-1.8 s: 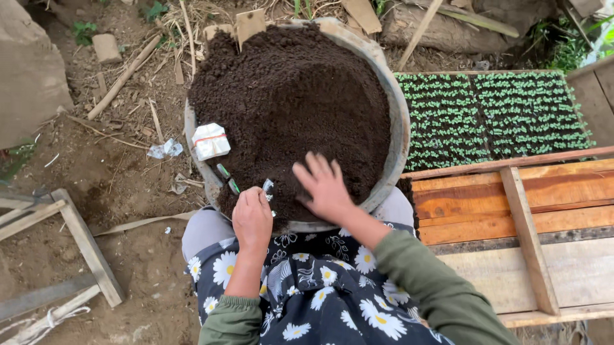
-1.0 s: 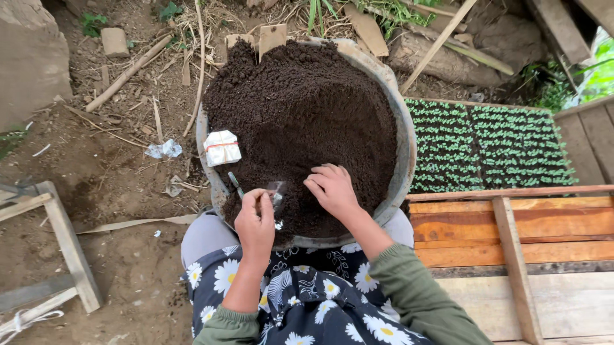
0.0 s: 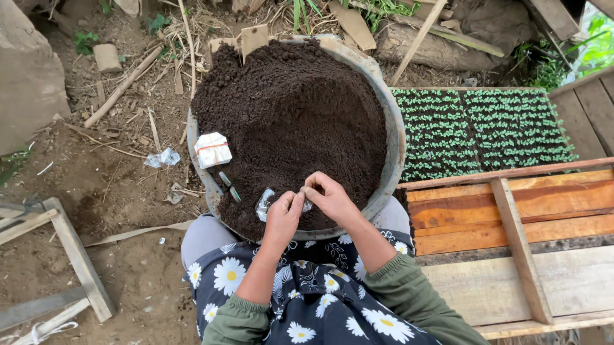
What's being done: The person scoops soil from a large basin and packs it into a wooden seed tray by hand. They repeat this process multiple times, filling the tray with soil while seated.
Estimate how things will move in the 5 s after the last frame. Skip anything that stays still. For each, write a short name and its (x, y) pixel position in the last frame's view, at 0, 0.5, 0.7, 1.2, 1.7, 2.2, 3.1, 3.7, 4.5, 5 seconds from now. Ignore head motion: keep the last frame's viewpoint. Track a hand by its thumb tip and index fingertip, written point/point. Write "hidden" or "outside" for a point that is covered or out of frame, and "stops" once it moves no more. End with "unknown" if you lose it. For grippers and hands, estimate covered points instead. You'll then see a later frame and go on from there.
small clear plastic seedling bag: (304, 201) (303, 202) (303, 206) (300, 189) (310, 193) (304, 194) (306, 195) (329, 205) (458, 226) (399, 266)
left hand: (297, 193)/(301, 209) (297, 191)/(303, 188) (290, 188)/(310, 191) (301, 188)/(302, 185) (314, 198)/(313, 190) (297, 187)/(302, 187) (298, 177)/(306, 188) (314, 183)/(328, 203) unknown
right hand: (305, 188)/(305, 190) (309, 199)/(306, 195) (311, 196)/(304, 187) (310, 173)/(321, 158) (312, 149)/(311, 154) (321, 175)/(317, 168) (315, 195)/(311, 175) (336, 213)/(316, 189) (450, 230)/(457, 224) (396, 271)/(400, 266)

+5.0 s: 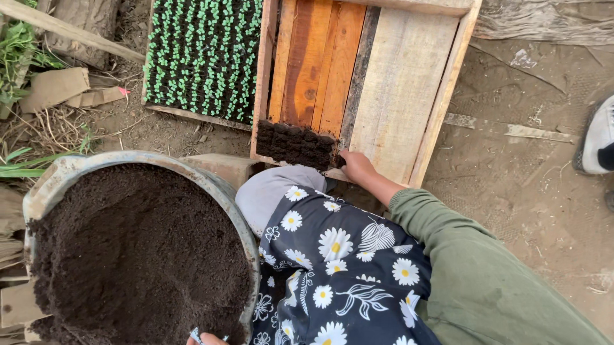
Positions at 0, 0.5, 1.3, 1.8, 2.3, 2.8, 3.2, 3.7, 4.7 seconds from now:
small clear plastic seedling bag: hidden hidden outside outside outside (205, 314) (198, 331) (182, 328) (169, 338)
loose stack of clear plastic bags: hidden (195, 335) outside stops
right hand: (343, 168)/(341, 157) (341, 176)/(330, 159) (195, 161)/(185, 135) (136, 292)/(136, 269) (190, 295)/(162, 294) (195, 301)/(213, 300) (187, 320)/(181, 323) (159, 295)/(158, 254) (177, 310)/(174, 313)

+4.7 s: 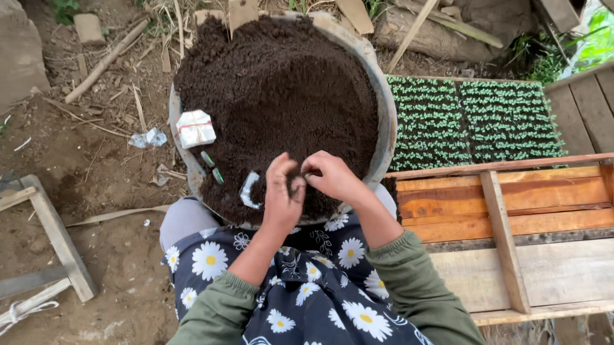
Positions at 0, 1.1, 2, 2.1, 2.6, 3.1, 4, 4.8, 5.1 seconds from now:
small clear plastic seedling bag: (296, 179) (292, 186) (375, 181) (396, 187) (427, 234) (385, 246) (394, 241) hidden hidden
left hand: (298, 179)/(293, 163) (286, 168)/(293, 177) (332, 219)/(323, 178) (329, 217)/(322, 178) (342, 177)/(311, 148) (286, 186)/(270, 167) (259, 188)/(244, 176) (237, 185)/(234, 184) (246, 185)/(236, 179)
right hand: (307, 176)/(301, 173) (303, 185)/(298, 165) (372, 185)/(366, 173) (389, 191)/(385, 178) (423, 237)/(423, 230) (377, 250)/(385, 247) (400, 246)/(408, 239) (336, 165)/(355, 142) (288, 185)/(285, 149)

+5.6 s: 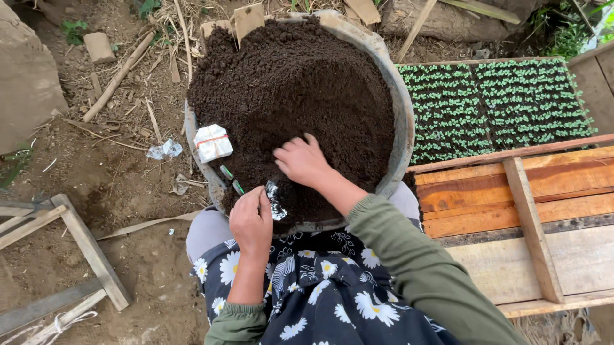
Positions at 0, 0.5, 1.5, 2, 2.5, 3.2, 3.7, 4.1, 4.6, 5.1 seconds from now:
small clear plastic seedling bag: (270, 190) (310, 196) (320, 192) (318, 191) (320, 191) (306, 189) (310, 190) (330, 206) (421, 183) (450, 233)
left hand: (261, 192)/(261, 186) (307, 192)/(307, 193) (316, 187)/(309, 191) (325, 190)/(320, 193) (303, 178)/(300, 166) (297, 174)/(303, 180) (304, 170)/(310, 182) (315, 180)/(332, 200) (316, 180)/(322, 176) (279, 189)/(274, 180)
right hand: (277, 164)/(279, 158) (312, 182)/(313, 189) (313, 173)/(327, 152) (323, 141)/(324, 144) (321, 179)/(317, 176) (324, 186)/(319, 166) (322, 183)/(313, 173) (336, 216)/(315, 201) (416, 192)/(414, 176) (448, 237)/(448, 231)

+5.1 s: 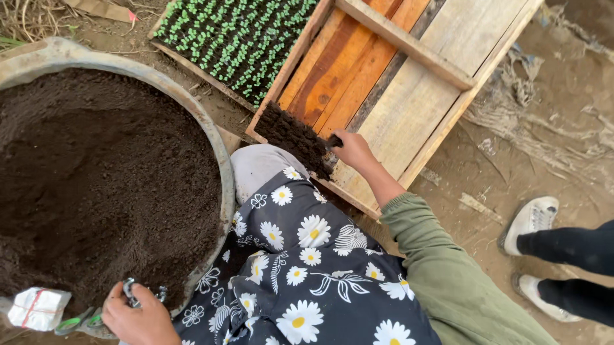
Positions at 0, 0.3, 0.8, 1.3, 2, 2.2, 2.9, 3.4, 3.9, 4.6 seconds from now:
small clear plastic seedling bag: (333, 142) (334, 157) (329, 160) hidden hidden hidden hidden hidden hidden hidden
small clear plastic seedling bag: hidden hidden (125, 284) (120, 297) (99, 320) (90, 320) (131, 291) (148, 284) (155, 278) (143, 272)
left hand: (134, 287)/(121, 286) (139, 288)/(125, 294) (120, 295)/(118, 298) (118, 307)/(114, 304) (94, 332)/(95, 321) (83, 329)/(85, 322) (118, 301)/(123, 292) (134, 288)/(149, 288) (136, 282)/(136, 285) (147, 269)/(143, 270)
right hand: (333, 148)/(331, 142) (334, 160)/(334, 147) (337, 169)/(331, 152) (307, 134)/(310, 115) (108, 160)/(131, 150) (99, 219)/(119, 200) (136, 281)/(126, 262) (141, 273)/(148, 278) (123, 233)/(123, 225) (78, 243)/(83, 242)

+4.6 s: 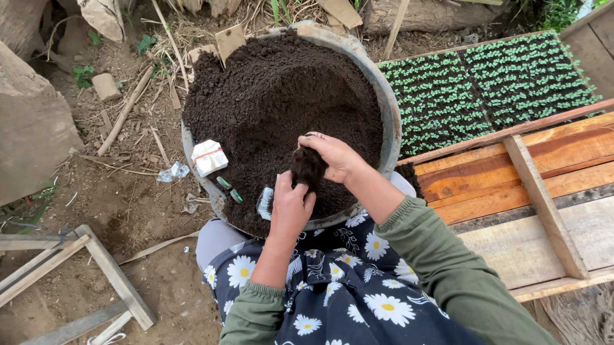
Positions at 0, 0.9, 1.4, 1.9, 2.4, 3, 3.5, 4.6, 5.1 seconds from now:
small clear plastic seedling bag: (305, 190) (301, 187) (300, 187) (310, 192) (337, 180) (449, 180) (441, 228) hidden hidden
left hand: (310, 189)/(306, 188) (289, 174)/(304, 174) (287, 170)/(297, 178) (291, 174)/(312, 183) (293, 178)/(306, 178) (267, 195)/(263, 186) (260, 200)/(249, 198) (260, 194)/(256, 196) (263, 191)/(263, 188)
right hand: (301, 141)/(303, 143) (307, 170)/(313, 147) (306, 178)/(294, 166) (308, 208)/(294, 183) (339, 190)/(327, 175) (446, 187)/(444, 182) (441, 233)/(440, 228) (438, 183)/(449, 169) (369, 130)/(373, 106)

